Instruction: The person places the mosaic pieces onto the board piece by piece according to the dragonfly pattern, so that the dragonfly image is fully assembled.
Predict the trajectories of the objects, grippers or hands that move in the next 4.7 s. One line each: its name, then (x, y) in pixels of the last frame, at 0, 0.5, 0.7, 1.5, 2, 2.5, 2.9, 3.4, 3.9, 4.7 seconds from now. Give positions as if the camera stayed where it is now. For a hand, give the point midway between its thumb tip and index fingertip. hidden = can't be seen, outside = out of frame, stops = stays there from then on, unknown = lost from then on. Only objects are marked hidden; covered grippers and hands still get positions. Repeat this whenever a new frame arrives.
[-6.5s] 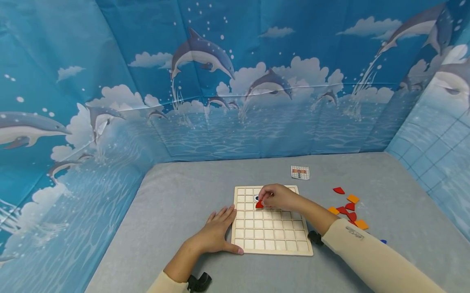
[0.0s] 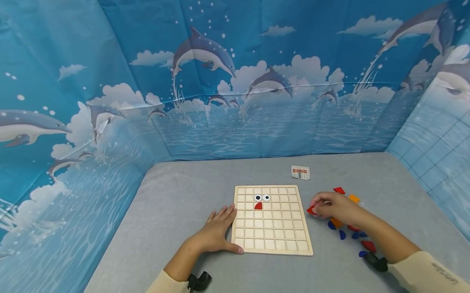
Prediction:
red quarter-circle piece: (311, 211) (300, 209) (295, 210) (277, 207) (271, 206) (268, 206) stops
right hand: (318, 209) (304, 207) (299, 206) (283, 203) (276, 202) (273, 202) (272, 203) (272, 204) (273, 205) (279, 196)

